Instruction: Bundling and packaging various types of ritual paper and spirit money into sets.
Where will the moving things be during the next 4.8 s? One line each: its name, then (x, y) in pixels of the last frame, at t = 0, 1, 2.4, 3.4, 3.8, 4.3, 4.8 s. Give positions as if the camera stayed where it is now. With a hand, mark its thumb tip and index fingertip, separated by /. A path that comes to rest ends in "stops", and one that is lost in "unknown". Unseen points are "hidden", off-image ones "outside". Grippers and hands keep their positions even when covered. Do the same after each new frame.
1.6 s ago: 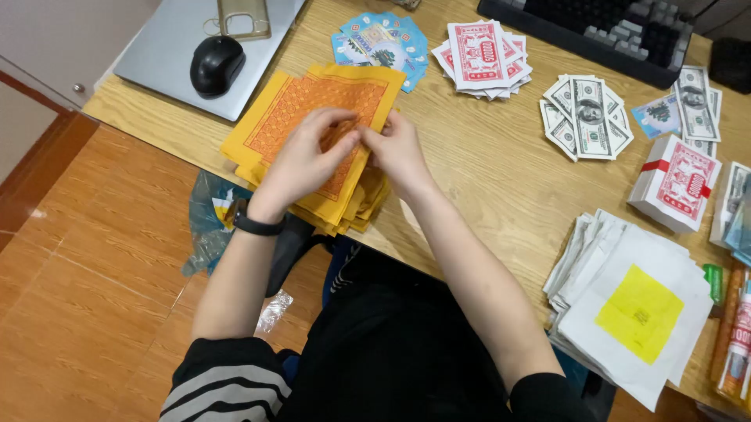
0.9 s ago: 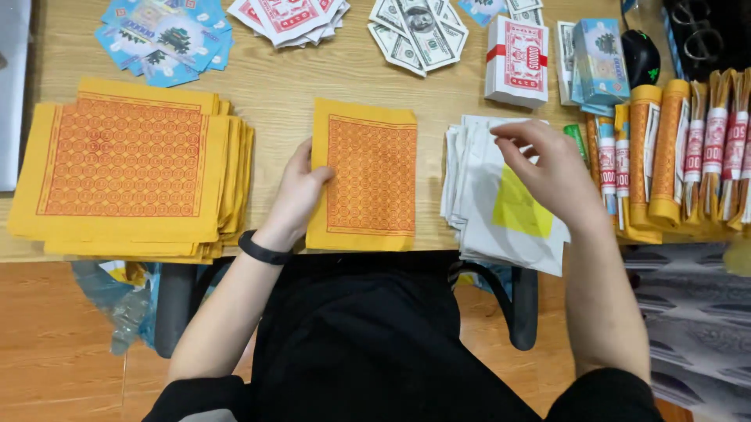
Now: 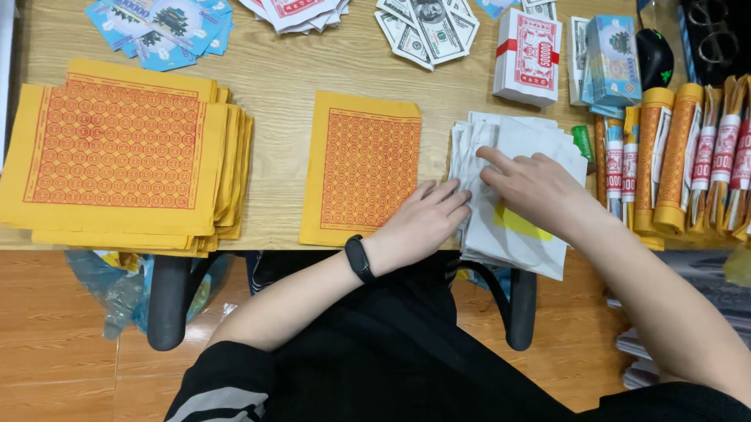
yellow joss paper with red pattern: (364, 168) (364, 168) (363, 245) (365, 249) (355, 105) (421, 67) (473, 216)
white joss paper with yellow square: (526, 199) (455, 175) (362, 165) (368, 172) (391, 161) (440, 147) (511, 236)
left hand: (450, 221)/(467, 209) (429, 248)/(441, 191) (324, 161)/(314, 135) (344, 194)/(347, 190) (346, 186)/(322, 140) (363, 169)/(375, 141) (381, 232)/(401, 229)
right hand: (510, 196)/(491, 178) (501, 163)/(501, 136) (419, 180)/(431, 148) (360, 129)/(368, 114) (419, 114)/(415, 120) (506, 146)/(485, 111) (531, 170)/(510, 167)

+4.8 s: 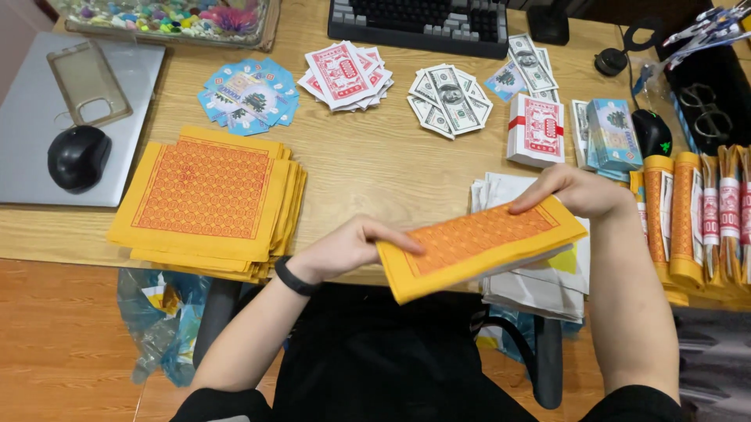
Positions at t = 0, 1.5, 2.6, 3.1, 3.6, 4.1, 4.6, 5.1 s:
yellow joss paper with red pattern: (481, 244) (370, 180) (360, 179) (373, 193) (386, 181) (366, 198) (370, 243) (355, 230)
white joss paper with yellow square: (516, 265) (397, 167) (390, 181) hidden hidden hidden hidden hidden
imitation hundred-dollar note: (451, 97) (451, 97) (443, 80) (406, 150) (391, 189) (374, 196) (391, 240) (377, 232)
blue spirit money note: (246, 94) (246, 94) (246, 94) (246, 94) (246, 94) (246, 94) (233, 92) (228, 71)
left hand: (403, 255)/(420, 253) (381, 168)/(369, 175) (365, 173)/(371, 165) (373, 170)/(379, 173) (362, 149)/(390, 144) (370, 189)/(372, 175) (383, 210)/(387, 184) (374, 184)/(376, 173)
right hand: (533, 212)/(515, 209) (400, 229)/(398, 190) (452, 89)/(455, 79) (412, 150)/(414, 150) (411, 195)/(397, 204) (346, 171)/(320, 127) (220, 89)/(230, 80) (258, 71)/(243, 70)

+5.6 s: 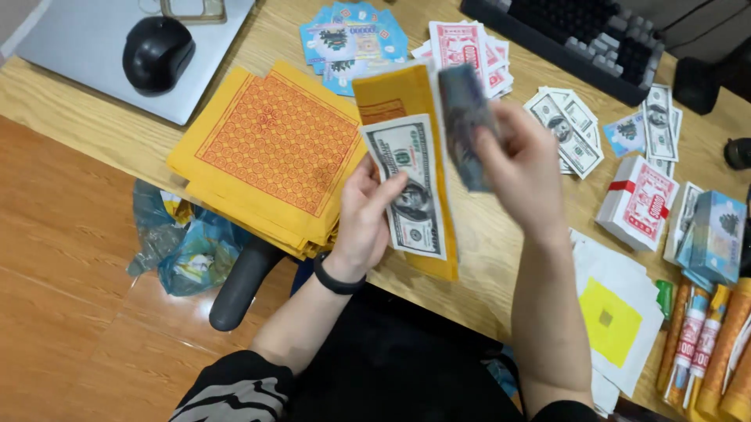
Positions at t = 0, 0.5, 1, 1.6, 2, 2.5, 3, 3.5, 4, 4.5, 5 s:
yellow joss paper with red pattern: (413, 173) (408, 188) (391, 147) (397, 157) (459, 209) (500, 232) (505, 245) (519, 276) (526, 276) (544, 296) (487, 230)
white joss paper with yellow square: hidden (418, 132) (413, 104) hidden hidden hidden hidden (568, 182) (575, 199) (614, 236) hidden
imitation hundred-dollar note: (408, 188) (400, 202) (388, 162) (397, 169) (454, 211) (495, 238) (496, 257) (504, 286) (509, 289) (528, 304) (480, 241)
blue spirit money note: (466, 127) (434, 153) hidden hidden hidden hidden hidden hidden hidden hidden hidden
red and white spirit money note: (460, 47) (460, 47) (452, 49) (487, 31) (506, 220) (545, 248) (510, 244) (508, 282) (510, 279) (523, 297) (480, 235)
left hand: (405, 173)/(397, 146) (396, 182)/(394, 151) (380, 150)/(370, 128) (391, 155)/(380, 136) (449, 192)/(447, 160) (480, 191)/(490, 184) (491, 229)/(483, 198) (518, 272)/(521, 227) (517, 277)/(523, 228) (529, 307)/(529, 265) (481, 233)/(479, 219)
right hand: (477, 132)/(470, 105) (440, 209)/(419, 189) (431, 39)/(454, 31) (500, 33)/(488, 37) (528, 205)/(506, 186) (571, 242)/(533, 232) (543, 342)/(545, 244) (555, 283)/(530, 263) (533, 275)/(546, 246) (545, 279)/(562, 270) (633, 285)/(633, 265)

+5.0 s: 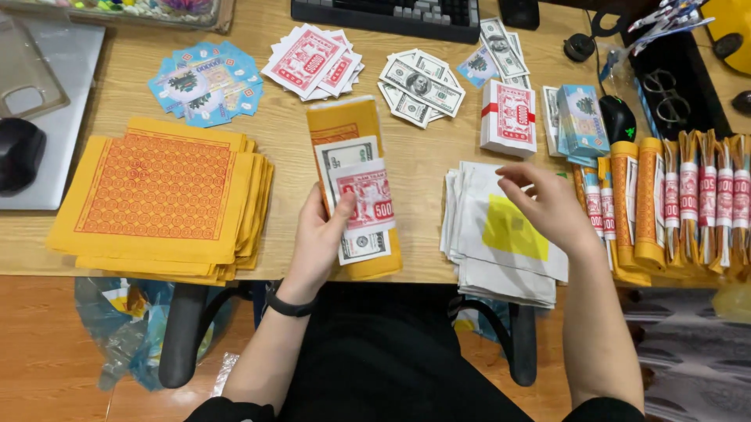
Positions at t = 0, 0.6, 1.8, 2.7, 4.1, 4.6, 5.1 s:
yellow joss paper with red pattern: (356, 188) (343, 178) (351, 182) (353, 179) (335, 178) (334, 189) (336, 190)
imitation hundred-dollar note: (354, 199) (342, 192) (346, 191) (348, 189) (332, 190) (330, 198) (330, 198)
red and white spirit money note: (366, 197) (355, 191) (360, 193) (361, 190) (346, 187) (345, 197) (346, 196)
yellow plastic bag: (733, 302) (733, 302) outside outside hidden (464, 218) (451, 246)
left hand: (349, 191)/(348, 182) (340, 189)/(337, 175) (346, 187)/(345, 172) (351, 185)/(350, 174) (322, 178)/(326, 170) (321, 187)/(330, 178) (323, 186)/(332, 176)
right hand: (502, 184)/(498, 169) (644, 130)/(633, 136) outside outside unknown

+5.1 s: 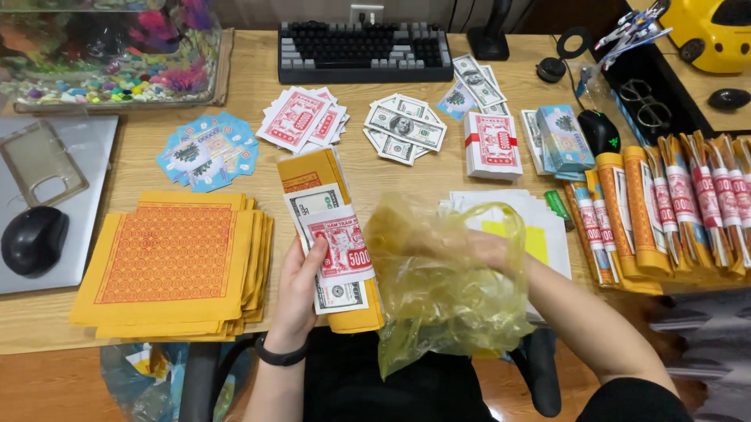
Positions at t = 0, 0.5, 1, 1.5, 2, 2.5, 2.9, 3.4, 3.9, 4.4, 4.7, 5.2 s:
yellow joss paper with red pattern: (332, 240) (325, 236) (318, 248) (419, 274) (404, 298) (360, 245) (362, 238) (300, 234) (320, 258) (363, 214) (364, 211) (433, 188)
white joss paper with yellow square: hidden hidden hidden (446, 200) (396, 239) (349, 163) (356, 169) (274, 226) (322, 312) hidden hidden hidden
imitation hundred-dollar note: (327, 249) (320, 245) (314, 257) (407, 282) (398, 314) (358, 259) (363, 255) (362, 245) (360, 236) (359, 226) (356, 223) (428, 201)
red and white spirit money note: (341, 245) (335, 243) (329, 255) (416, 287) (408, 318) (371, 256) (371, 255) (348, 242) (323, 228) (366, 232) (366, 231) (448, 207)
thin rubber band: hidden hidden hidden (469, 188) (431, 210) (397, 230) (371, 245) (365, 240) (358, 235) (352, 231) (351, 230) (439, 211)
left hand: (319, 238)/(328, 228) (313, 235)/(321, 223) (308, 246)/(319, 235) (405, 276)/(412, 270) (401, 302)/(403, 293) (359, 250)/(357, 247) (351, 250)/(354, 236) (345, 256)/(332, 257) (211, 374)/(249, 307) (337, 256)/(312, 213) (330, 254)/(310, 215) (356, 269)/(353, 236)
right hand: (436, 225)/(415, 226) (417, 209)/(410, 199) (399, 228)/(401, 219) (473, 192)/(472, 184) (424, 303)/(429, 301) (448, 257)/(436, 222) (365, 245)/(370, 223) (344, 247)/(343, 243) (346, 254)/(335, 246) (372, 209)/(372, 207) (371, 229)/(367, 224) (447, 242)/(449, 203)

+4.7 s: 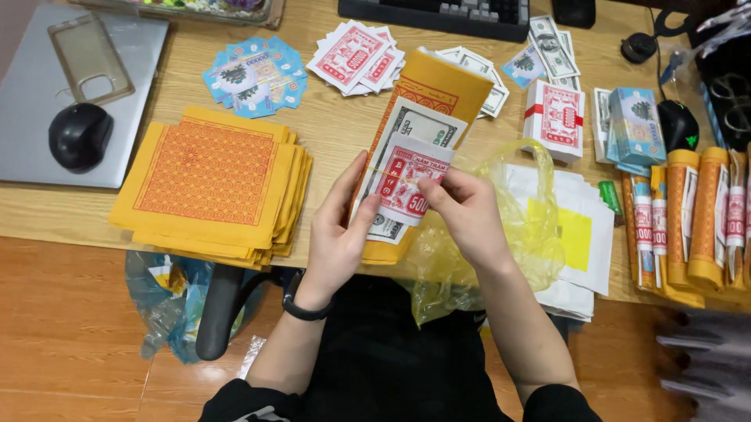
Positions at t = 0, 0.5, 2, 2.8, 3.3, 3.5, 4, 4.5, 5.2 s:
yellow joss paper with red pattern: (417, 158) (501, 145) hidden hidden hidden outside outside outside hidden
imitation hundred-dollar note: (405, 170) (492, 158) hidden hidden hidden hidden hidden hidden hidden
red and white spirit money note: (413, 181) (512, 168) hidden hidden hidden outside outside outside hidden
yellow plastic bag: (481, 240) (481, 240) (481, 240) (481, 240) (665, 139) (730, 121) (699, 93) stops
thin rubber band: (399, 177) (501, 170) hidden hidden hidden hidden hidden hidden hidden
yellow joss paper with red pattern: (202, 176) (202, 176) (201, 181) (193, 181) (188, 182) (226, 196) (328, 236) (391, 219) (394, 213)
left hand: (374, 197)/(360, 153) (399, 217)/(400, 183) (248, 167)/(254, 148) (228, 138)/(234, 131) (201, 136)/(202, 140) unknown
right hand: (418, 180)/(414, 174) (504, 204)/(513, 164) (491, 228)/(496, 166) (495, 221)/(501, 161) (720, 127)/(738, 95) outside (670, 172)/(657, 153) (540, 213)/(546, 182) (567, 205)/(568, 205)

